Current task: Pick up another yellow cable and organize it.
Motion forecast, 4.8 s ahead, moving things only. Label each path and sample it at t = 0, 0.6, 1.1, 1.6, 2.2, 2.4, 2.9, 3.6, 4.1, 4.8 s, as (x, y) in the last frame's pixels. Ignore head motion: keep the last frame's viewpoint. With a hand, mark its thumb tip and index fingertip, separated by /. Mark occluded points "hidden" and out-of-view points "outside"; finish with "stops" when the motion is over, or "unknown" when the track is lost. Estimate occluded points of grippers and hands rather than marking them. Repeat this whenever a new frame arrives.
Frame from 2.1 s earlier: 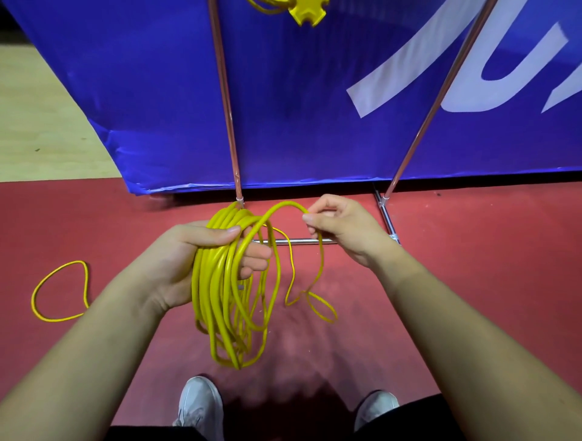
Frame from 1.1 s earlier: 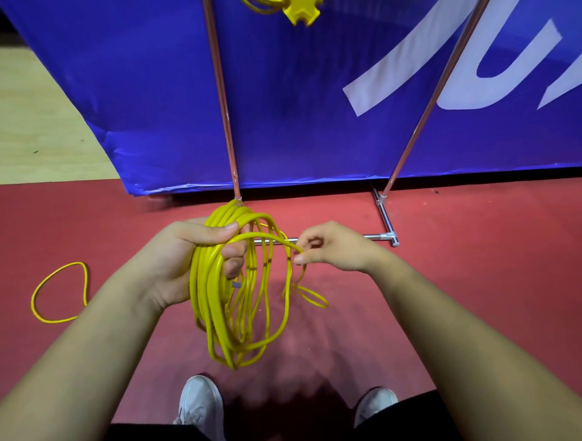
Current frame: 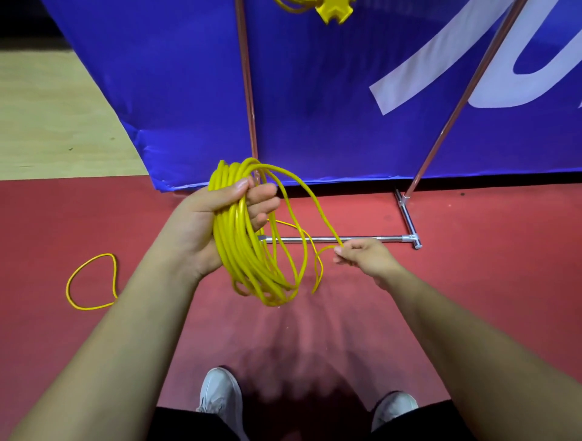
yellow extension cord: (253, 235) (248, 256) (286, 273) (271, 287) (256, 275) (254, 289) (264, 281) (262, 280) (258, 266) (230, 240)
left hand: (254, 188)/(261, 186) (269, 215)/(275, 219) (286, 212)/(284, 219) (288, 236)/(299, 255) (273, 226)/(273, 224) (276, 223)/(288, 247) (275, 237)/(281, 237) (280, 231)/(288, 243) (265, 218)/(274, 216) (248, 202)/(258, 200)
right hand: (336, 252)/(338, 258) (335, 290)/(339, 291) (338, 245)/(338, 246) (330, 213)/(326, 216) (333, 258)/(330, 253) (332, 221)/(328, 221) (312, 243)/(315, 245) (315, 220)/(303, 211) (328, 249)/(336, 253) (318, 276)/(323, 275)

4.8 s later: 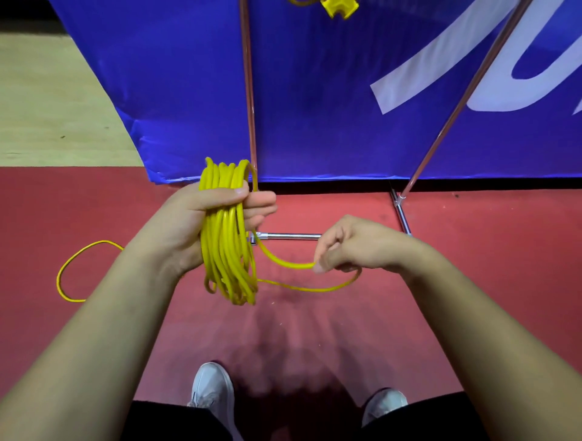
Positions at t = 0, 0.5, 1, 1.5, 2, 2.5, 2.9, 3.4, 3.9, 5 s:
yellow extension cord: (230, 233) (267, 264) (247, 273) (254, 281) (250, 276) (252, 267) (235, 281) (253, 270) (230, 234) (246, 264)
left hand: (249, 195)/(260, 193) (286, 222)/(284, 217) (277, 235)/(286, 235) (290, 253)/(288, 256) (273, 242)/(279, 237) (265, 226)/(264, 223) (264, 229)/(267, 234) (261, 210)/(270, 217) (217, 174)/(229, 172) (274, 230)/(288, 224)
right hand: (316, 272)/(321, 271) (319, 247)/(321, 247) (343, 197)/(344, 202) (301, 241)/(310, 239) (337, 211)/(341, 209) (305, 238)/(314, 238) (324, 208)/(317, 207) (314, 250)/(319, 247) (324, 254)/(330, 256) (334, 215)/(337, 215)

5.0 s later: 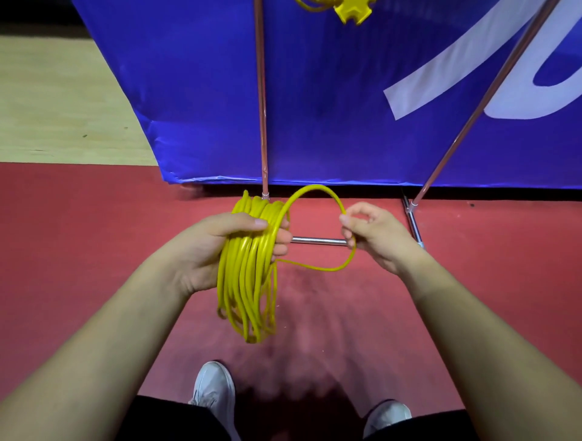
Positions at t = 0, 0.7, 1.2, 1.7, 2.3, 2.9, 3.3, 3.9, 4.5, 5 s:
yellow extension cord: (248, 266) (251, 267) (250, 282) (258, 273) (237, 228) (245, 253) (271, 269) (253, 279) (249, 274) (248, 280)
left hand: (274, 234)/(290, 229) (263, 230)/(267, 233) (267, 231)/(283, 238) (266, 234)/(277, 233) (216, 174)/(228, 167) (275, 237)/(283, 232) (271, 209)/(280, 211) (271, 234)/(296, 246) (262, 231)/(267, 231) (273, 251)/(273, 250)
right hand: (339, 221)/(342, 221) (318, 259)/(323, 257) (310, 222)/(311, 219) (328, 249)/(327, 249) (329, 243)/(337, 246) (288, 268)/(290, 276) (322, 276)/(330, 279) (299, 232)/(302, 229) (328, 255)/(326, 259) (304, 237)/(300, 219)

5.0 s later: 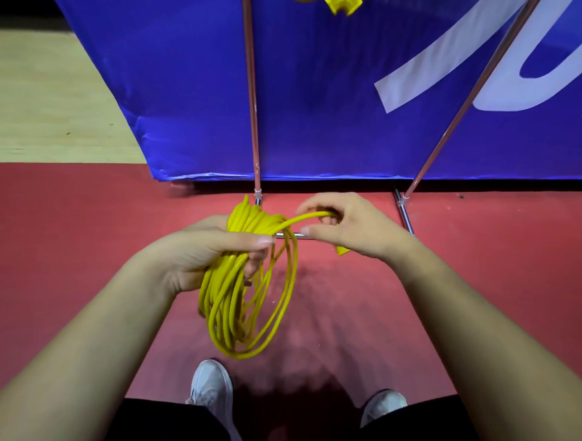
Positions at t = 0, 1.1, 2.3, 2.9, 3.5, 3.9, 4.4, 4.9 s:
yellow extension cord: (244, 277) (277, 272) (266, 267) (267, 257) (251, 244) (254, 251) (254, 254) (245, 257)
left hand: (269, 246)/(268, 246) (270, 237)/(271, 221) (266, 257)/(270, 242) (263, 228)/(262, 219) (251, 218)/(243, 206) (252, 224)/(241, 207) (263, 223)/(277, 176) (259, 228)/(280, 174)
right hand: (300, 232)/(294, 214) (312, 229)/(311, 230) (303, 212)/(286, 209) (263, 249)/(257, 239) (268, 231)/(265, 227) (274, 240)/(271, 238) (292, 222)/(281, 229) (255, 260)/(263, 237)

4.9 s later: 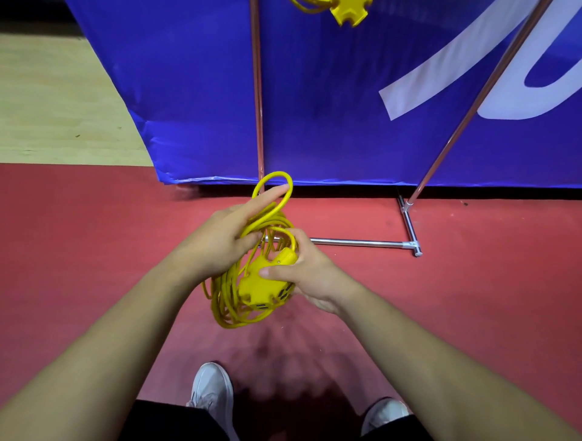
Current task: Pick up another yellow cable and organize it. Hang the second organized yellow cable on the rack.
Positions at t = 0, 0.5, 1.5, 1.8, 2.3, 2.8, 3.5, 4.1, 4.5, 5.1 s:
yellow extension cord: (249, 261) (236, 268) (290, 278) (317, 241) (346, 103) outside outside outside outside outside
left hand: (263, 233)/(285, 181) (240, 244)/(276, 209) (282, 245)/(293, 199) (299, 230)/(303, 210) (328, 87)/(334, 66) outside outside outside outside outside
right hand: (258, 265)/(266, 242) (338, 251)/(327, 238) (308, 241)/(303, 213) (347, 212)/(346, 190) (389, 95)/(383, 74) outside outside outside outside outside

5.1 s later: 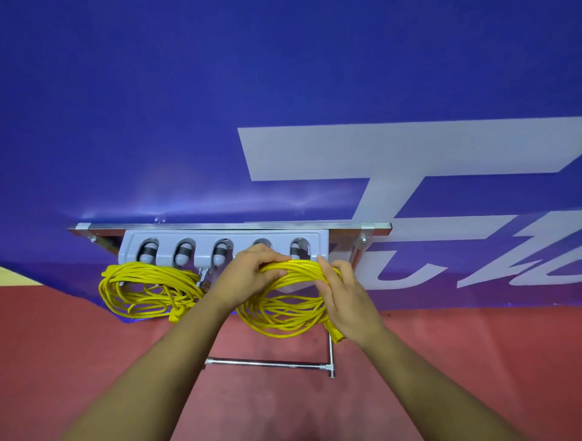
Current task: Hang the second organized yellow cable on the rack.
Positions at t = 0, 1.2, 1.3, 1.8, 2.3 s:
yellow extension cord: (287, 296) (295, 282) (295, 283) (294, 286) (287, 292)
left hand: (284, 272)/(290, 257) (284, 270)/(291, 259) (286, 276)/(292, 261) (281, 271)/(286, 258) (269, 279)/(276, 256)

